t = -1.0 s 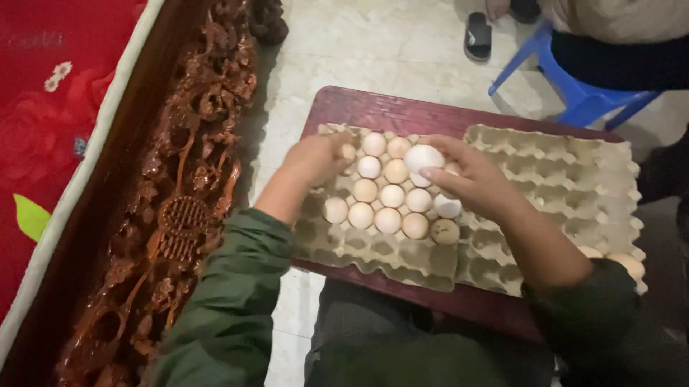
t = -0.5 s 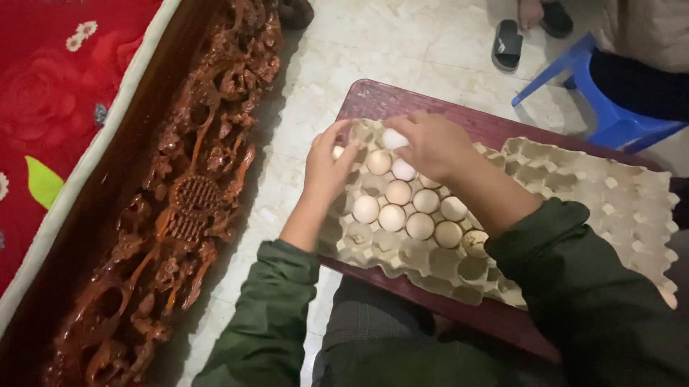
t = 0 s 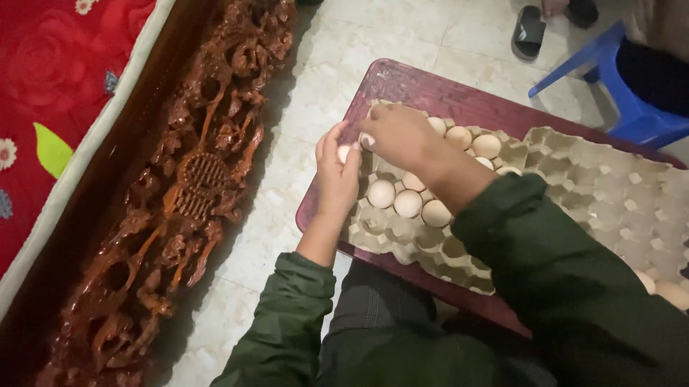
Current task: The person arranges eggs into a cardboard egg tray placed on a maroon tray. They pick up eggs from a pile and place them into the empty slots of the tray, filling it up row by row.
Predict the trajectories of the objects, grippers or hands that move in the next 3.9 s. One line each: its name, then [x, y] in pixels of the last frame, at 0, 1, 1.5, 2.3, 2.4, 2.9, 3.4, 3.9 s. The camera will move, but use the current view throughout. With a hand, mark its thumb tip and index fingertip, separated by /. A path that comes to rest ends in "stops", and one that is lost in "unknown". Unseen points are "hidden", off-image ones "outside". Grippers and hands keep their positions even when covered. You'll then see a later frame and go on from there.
cream egg: [346, 155] [362, 186] stops
cream egg: hidden [641, 276] [639, 279] [604, 252] [598, 248] [570, 226] [464, 221] [383, 218]
cream egg: hidden hidden [683, 293] [657, 263] [654, 258] [632, 233] [388, 225] hidden
tan egg: hidden hidden [679, 296] [683, 330] [683, 334] [685, 357] [613, 303] [543, 251]
light brown egg: hidden hidden [678, 325] [649, 322] [643, 320] [687, 320] [453, 247] [440, 238]
left hand: [355, 148]/[345, 122] [552, 257]/[568, 234] [648, 295]/[663, 273] [649, 319]/[639, 306] [686, 292]/[664, 291] [626, 263]/[656, 215] [379, 245]/[389, 211] [376, 195]/[381, 181]
right hand: [366, 141]/[368, 134] [656, 259]/[665, 234] outside [643, 338]/[660, 325] [639, 343]/[657, 316] [680, 333]/outside [451, 270]/[454, 233] [567, 241]/[560, 227]

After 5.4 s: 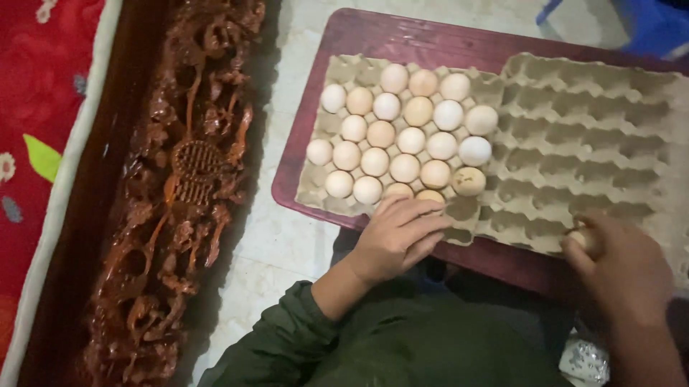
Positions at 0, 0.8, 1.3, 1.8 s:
pale beige egg: [582, 240] [437, 197] [322, 107] [331, 122]
left hand: [441, 232]/[449, 223] [438, 219]/[444, 181] [334, 121]/[326, 88] [336, 151]/[324, 123]
right hand: [568, 243]/[579, 221] [422, 208]/[438, 167] [518, 204]/[537, 181] [506, 207]/[519, 187]

